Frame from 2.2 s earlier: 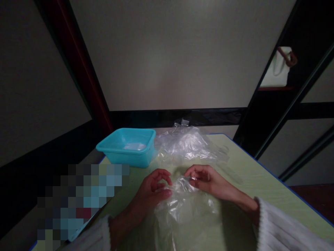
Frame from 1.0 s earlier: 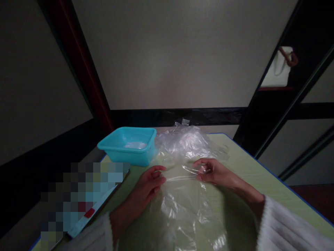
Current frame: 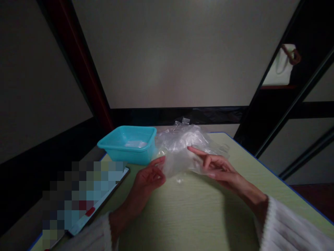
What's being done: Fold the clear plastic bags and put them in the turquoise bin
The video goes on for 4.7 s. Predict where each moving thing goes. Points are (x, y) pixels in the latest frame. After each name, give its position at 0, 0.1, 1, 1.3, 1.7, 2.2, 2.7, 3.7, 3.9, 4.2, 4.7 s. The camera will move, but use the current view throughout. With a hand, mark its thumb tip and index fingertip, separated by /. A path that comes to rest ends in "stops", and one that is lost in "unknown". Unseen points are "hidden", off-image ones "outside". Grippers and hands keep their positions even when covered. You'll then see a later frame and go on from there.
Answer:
clear plastic bag: (182, 163) (185, 166) (189, 192) (187, 198) (190, 203) (188, 198) (181, 199) (182, 204) stops
left hand: (168, 177)/(163, 179) (166, 180)/(163, 184) (161, 184)/(169, 188) (161, 192)/(168, 194) (165, 201)/(174, 201) (179, 212)/(186, 207) outside/(202, 233) (176, 209)/(178, 183) (175, 209)/(177, 181) (172, 209)/(176, 179) (171, 210)/(175, 179)
right hand: (208, 173)/(207, 173) (219, 167)/(210, 170) (202, 166)/(197, 163) (199, 169)/(191, 167) (193, 174)/(186, 174) (189, 179)/(182, 170) (183, 206)/(175, 178) (191, 210)/(183, 171) (190, 208)/(183, 170) (191, 206)/(183, 170) (191, 203)/(183, 170)

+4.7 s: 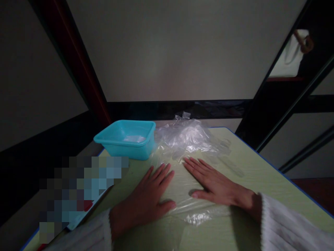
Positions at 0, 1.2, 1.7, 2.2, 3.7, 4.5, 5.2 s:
clear plastic bag: (183, 198) (181, 208) (181, 211) (183, 212) (182, 212) (179, 211) (179, 207)
left hand: (169, 204)/(174, 174) (169, 184)/(170, 177) (165, 179)/(169, 168) (170, 185)/(170, 168) (159, 177)/(164, 173) (156, 180)/(153, 181) (155, 191)/(164, 178)
right hand: (191, 198)/(183, 164) (185, 232)/(175, 182) (183, 206)/(177, 173) (174, 199)/(172, 169) (185, 215)/(176, 177) (186, 208)/(179, 175) (169, 223)/(163, 176)

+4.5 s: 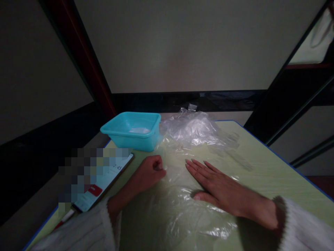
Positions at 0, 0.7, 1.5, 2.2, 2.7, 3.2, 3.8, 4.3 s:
clear plastic bag: (185, 201) (186, 197) (189, 196) (193, 194) (194, 192) (190, 192) (194, 195) (195, 195)
left hand: (162, 171)/(159, 171) (161, 181)/(169, 169) (171, 191)/(166, 169) (171, 189)/(167, 168) (171, 188)/(171, 163) (180, 211)/(177, 175) (181, 214)/(176, 174) (188, 232)/(200, 201)
right hand: (192, 198)/(184, 167) (175, 212)/(169, 167) (173, 210)/(167, 170) (211, 197)/(200, 162) (212, 193)/(204, 155) (195, 243)/(176, 182) (220, 208)/(207, 169) (218, 196)/(203, 166)

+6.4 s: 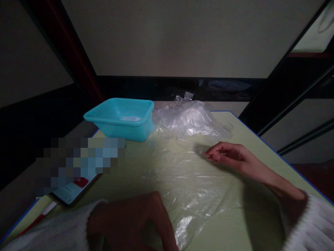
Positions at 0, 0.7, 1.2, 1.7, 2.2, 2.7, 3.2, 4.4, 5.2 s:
clear plastic bag: (188, 190) (187, 190) (186, 190) (184, 186) (184, 183) (184, 179) (183, 177) (187, 179) (189, 179)
left hand: outside (171, 192)/(177, 166) (172, 181)/(170, 187) (180, 187)/(177, 197) (175, 187)/(184, 188) (169, 178)/(171, 163) outside/(198, 206) (180, 248)/(190, 189) (175, 207)/(180, 173)
right hand: (212, 157)/(208, 158) (201, 166)/(192, 154) (206, 175)/(206, 189) (190, 224)/(204, 226) (191, 210)/(196, 217) (193, 196)/(198, 206) (194, 179)/(198, 189) (200, 168)/(201, 175) (219, 150)/(218, 154)

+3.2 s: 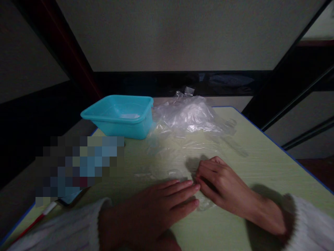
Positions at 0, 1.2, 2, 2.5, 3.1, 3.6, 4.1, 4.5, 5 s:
clear plastic bag: (185, 176) (189, 177) (191, 177) (190, 178) (190, 187) (190, 188) (191, 187) (191, 189) (190, 191)
left hand: outside/(201, 204) (183, 248)/(193, 188) (177, 206)/(182, 171) (177, 209)/(183, 172) (175, 188)/(177, 174) (163, 145)/(165, 143) (162, 141)/(165, 142) (171, 148)/(167, 150) (170, 149)/(166, 149)
right hand: (196, 177)/(201, 187) (202, 166)/(204, 173) (222, 147)/(221, 151) (219, 148)/(218, 152) (217, 147)/(215, 150) (221, 153)/(210, 145) (220, 153)/(207, 144) (217, 154)/(206, 147) (209, 154)/(202, 154)

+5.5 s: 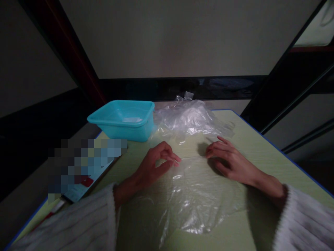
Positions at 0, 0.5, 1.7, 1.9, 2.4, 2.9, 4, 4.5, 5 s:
clear plastic bag: (190, 193) (190, 195) (191, 193) (191, 191) (194, 189) (193, 190) (198, 202) (196, 200) (195, 201)
left hand: (175, 162)/(171, 158) (181, 174)/(191, 166) (174, 164)/(180, 160) (172, 163)/(176, 158) (178, 171)/(182, 159) (197, 205)/(193, 169) (190, 242)/(205, 196) (189, 209)/(196, 181) (175, 169)/(179, 160)
right hand: (216, 162)/(206, 162) (202, 179)/(190, 166) (217, 164)/(207, 163) (215, 166)/(204, 164) (216, 168)/(208, 168) (219, 164)/(211, 165) (214, 166)/(201, 163) (208, 167)/(198, 163) (208, 168)/(199, 164)

